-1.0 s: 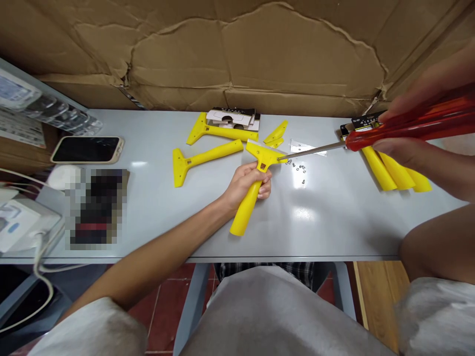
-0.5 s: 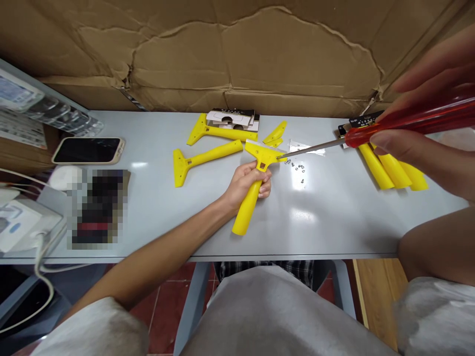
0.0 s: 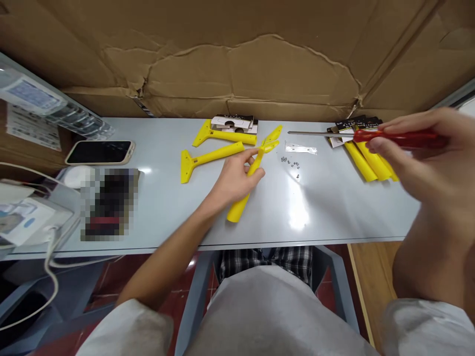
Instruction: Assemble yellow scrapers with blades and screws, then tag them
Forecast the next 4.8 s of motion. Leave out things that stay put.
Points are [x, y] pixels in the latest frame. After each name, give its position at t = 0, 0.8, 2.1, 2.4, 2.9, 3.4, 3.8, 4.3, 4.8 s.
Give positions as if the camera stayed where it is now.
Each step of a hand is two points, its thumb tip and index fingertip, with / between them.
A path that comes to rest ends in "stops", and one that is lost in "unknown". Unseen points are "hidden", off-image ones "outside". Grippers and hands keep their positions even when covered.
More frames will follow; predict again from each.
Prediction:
yellow scraper with blade: [250, 178] [263, 183] [267, 185] [267, 185] [267, 185] [267, 185] [267, 185] [267, 185] [275, 200]
red-handled screwdriver: hidden [325, 162] [314, 157] stops
left hand: [263, 173]/[261, 159] [267, 171]/[264, 167] [249, 204]/[246, 183] [250, 205]/[247, 184] [251, 205]/[248, 184] [250, 206]/[249, 184] [250, 205]/[249, 185] [250, 167]/[259, 159] [260, 176]/[267, 176]

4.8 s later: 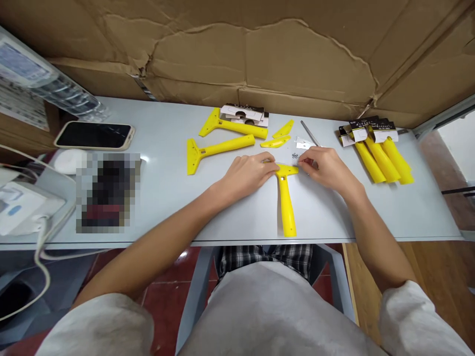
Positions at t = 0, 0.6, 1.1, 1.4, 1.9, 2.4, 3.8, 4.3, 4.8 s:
left hand: [271, 171]/[277, 172] [272, 174]/[279, 170] [273, 175]/[280, 173] [273, 175]/[280, 173] [273, 176]/[280, 174] [272, 175]/[279, 172] [283, 189]/[287, 172] [288, 184]/[292, 169] [286, 184]/[294, 166]
right hand: [303, 164]/[299, 165] [297, 171]/[291, 171] [296, 174]/[289, 173] [301, 173]/[290, 173] [302, 172]/[290, 172] [304, 169]/[293, 169] [318, 158]/[307, 156] stops

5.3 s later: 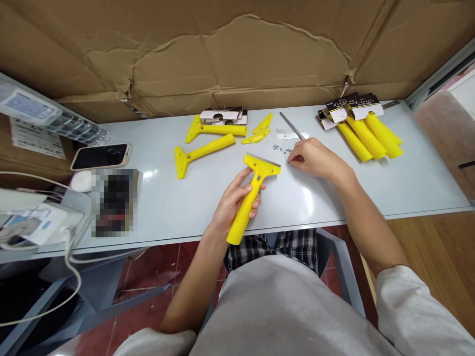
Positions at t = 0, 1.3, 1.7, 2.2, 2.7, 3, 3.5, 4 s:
red-handled screwdriver: [303, 139] [303, 139] [303, 139] [285, 149] [296, 143] [326, 116] [328, 124] [323, 127]
right hand: [296, 162]/[289, 166] [258, 169]/[256, 168] [256, 169]/[256, 165] [283, 167]/[289, 158] [305, 154]/[303, 151] [350, 109]/[353, 97] [359, 115]/[364, 80] [351, 111]/[352, 87]

